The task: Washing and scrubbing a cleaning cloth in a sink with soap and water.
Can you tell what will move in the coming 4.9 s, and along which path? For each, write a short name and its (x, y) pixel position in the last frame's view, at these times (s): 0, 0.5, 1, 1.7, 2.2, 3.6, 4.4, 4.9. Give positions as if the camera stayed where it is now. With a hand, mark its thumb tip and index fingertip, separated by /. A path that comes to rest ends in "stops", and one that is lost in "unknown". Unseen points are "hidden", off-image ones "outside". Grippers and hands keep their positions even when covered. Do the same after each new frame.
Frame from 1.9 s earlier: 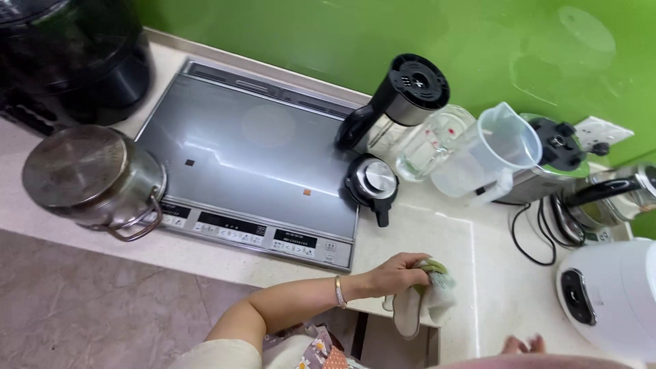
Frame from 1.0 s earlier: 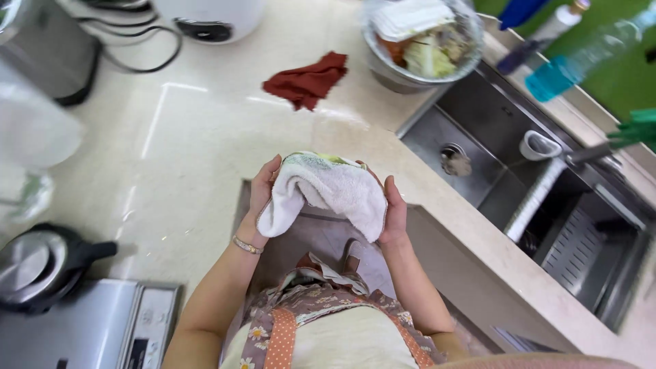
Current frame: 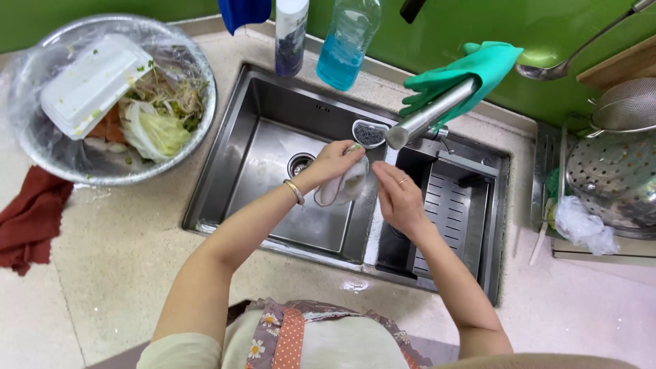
white cloth with green leaf print: (344, 178) (381, 184) (350, 184) (356, 187) (369, 188) (331, 182) (329, 199) (330, 194)
grey-brown mesh dish rag: (326, 169) (326, 169) (314, 178) (250, 199) stops
left hand: (363, 151)/(362, 155) (381, 179)/(375, 176) (317, 203)/(321, 194) (318, 196)/(309, 202) (351, 185)/(360, 196) (334, 182)/(335, 179) (285, 195)/(291, 191) (287, 205)/(299, 195)
right hand: (386, 181)/(387, 159) (386, 174)/(375, 173) (358, 187)/(365, 194) (362, 180)/(367, 196) (353, 195)/(352, 198) (334, 193)/(337, 193) (360, 226)/(365, 223) (372, 225)/(374, 216)

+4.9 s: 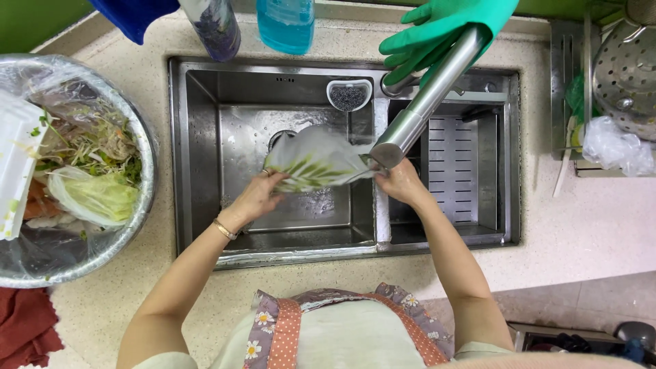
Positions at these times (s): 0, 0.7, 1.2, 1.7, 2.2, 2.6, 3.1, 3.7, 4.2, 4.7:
white cloth with green leaf print: (316, 162) (310, 172) (310, 172) (310, 172) (310, 172) (304, 188) (291, 178) (297, 151) (299, 164) (313, 174)
blue dish soap bottle: (286, 26) (288, 0) (291, 150) (260, 174) (239, 180) (315, 105) outside stops
steel faucet lever: (458, 91) (461, 81) (451, 77) stops
left hand: (281, 188)/(288, 172) (302, 10)/outside (292, 159)/(287, 126) (283, 161)/(282, 154) (259, 171)/(259, 163) (314, 133)/(301, 101) (288, 42)/(243, 23) (295, 156)/(310, 160) (293, 163)/(312, 165) (296, 154)/(302, 155)
right hand: (372, 168)/(371, 158) (432, 104)/(459, 77) (367, 160)/(380, 139) (366, 159)/(376, 143) (367, 161)/(369, 151) (332, 158)/(341, 144) (305, 167)/(307, 164) (302, 151)/(308, 152) (290, 164)/(296, 156) (315, 156)/(311, 148)

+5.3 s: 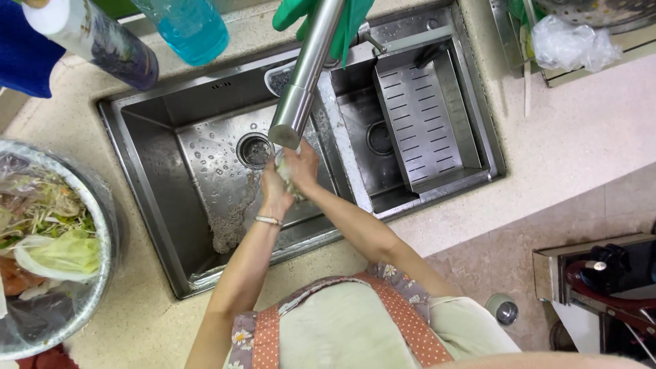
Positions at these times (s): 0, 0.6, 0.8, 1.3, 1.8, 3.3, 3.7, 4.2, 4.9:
white cloth with green leaf print: (287, 174) (281, 176) (278, 159) (271, 177) (278, 175) (270, 184) (284, 179) (282, 183) (269, 167)
left hand: (263, 156)/(277, 154) (254, 155)/(272, 157) (268, 168)/(292, 160) (268, 157)/(279, 160) (274, 161)/(280, 161) (254, 150)/(268, 156) (261, 151)/(275, 161) (280, 174)/(292, 169) (269, 162)/(284, 162)
right hand: (259, 161)/(266, 161) (292, 146)/(296, 159) (285, 144)/(286, 146) (268, 174)/(275, 168) (272, 153)/(279, 155) (258, 166)/(265, 162) (280, 149)/(282, 149) (265, 190)/(268, 184) (282, 160)/(281, 163)

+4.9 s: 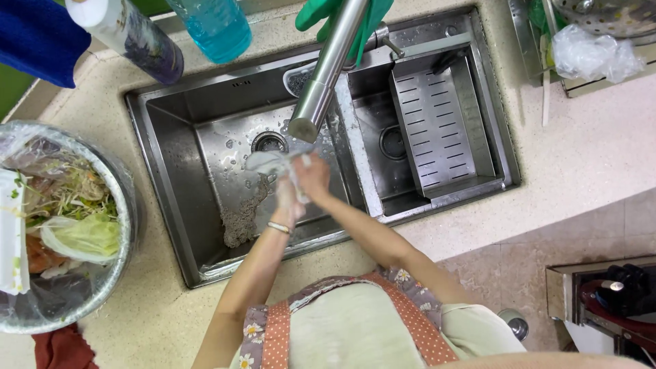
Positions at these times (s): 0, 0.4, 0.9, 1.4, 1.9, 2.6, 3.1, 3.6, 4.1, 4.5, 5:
white cloth with green leaf print: (281, 169) (298, 168) (283, 173) (277, 170) (299, 172) (295, 185) (299, 166) (288, 162) (293, 162) (268, 171) (298, 164)
left hand: (282, 164)/(296, 165) (286, 160)/(293, 154) (277, 156)/(288, 159) (278, 149)/(289, 155) (286, 153)/(297, 158) (272, 153)/(283, 158) (285, 173)/(283, 175) (283, 147)/(294, 145) (283, 167)/(302, 165) (271, 162)/(288, 153) (282, 159)/(301, 150)
right hand: (294, 163)/(293, 165) (296, 162)/(307, 155) (282, 164)/(293, 165) (278, 166)/(286, 154) (274, 173)/(279, 169) (286, 148)/(287, 160) (327, 118)/(320, 133) (283, 154)/(285, 155) (290, 140)/(288, 154) (271, 175)/(287, 156) (288, 147)/(292, 153)

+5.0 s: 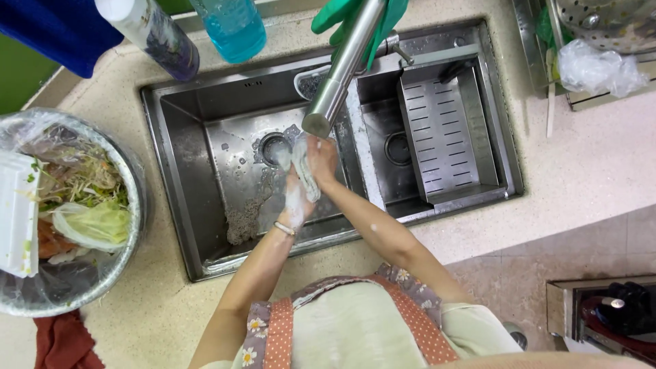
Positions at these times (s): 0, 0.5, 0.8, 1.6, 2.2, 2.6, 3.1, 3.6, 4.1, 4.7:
white cloth with green leaf print: (301, 168) (285, 174) (288, 181) (279, 168) (281, 178) (290, 172) (276, 189) (291, 171) (272, 182) (289, 171)
left hand: (286, 163)/(305, 155) (280, 151)/(298, 154) (295, 157)/(311, 152) (266, 149)/(283, 151) (276, 148)/(285, 146) (268, 146)/(288, 149) (266, 180)/(266, 169) (266, 162)/(289, 160) (277, 163)/(293, 157) (278, 156)/(291, 152)
right hand: (293, 151)/(296, 157) (273, 177)/(280, 171) (285, 174)/(290, 179) (262, 184)/(270, 179) (262, 182)/(265, 177) (275, 165)/(283, 159) (270, 173)/(271, 182) (287, 168)/(296, 164) (268, 186)/(276, 176) (268, 177)/(272, 159)

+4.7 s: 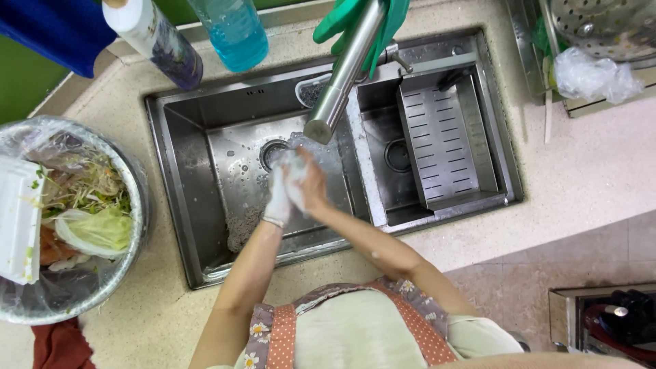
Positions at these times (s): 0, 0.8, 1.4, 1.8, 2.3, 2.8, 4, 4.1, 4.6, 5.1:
white cloth with green leaf print: (290, 175) (295, 180) (302, 167) (290, 185) (302, 171) (304, 168) (307, 163) (306, 161) (299, 121) (291, 139)
left hand: (279, 159)/(292, 156) (282, 159)/(291, 155) (284, 160)/(296, 157) (293, 157)/(301, 152) (285, 153)/(295, 154) (293, 160)/(293, 149) (316, 169)/(322, 157) (318, 168)/(321, 158) (315, 125)/(307, 121) (302, 146)/(285, 138)
right hand: (270, 182)/(273, 163) (290, 169)/(289, 163) (274, 179)/(279, 173) (283, 178)/(288, 171) (304, 153)/(303, 152) (292, 159)/(296, 158) (288, 147)/(278, 150) (282, 137)/(278, 146) (289, 93)/(288, 89) (345, 85)/(334, 84)

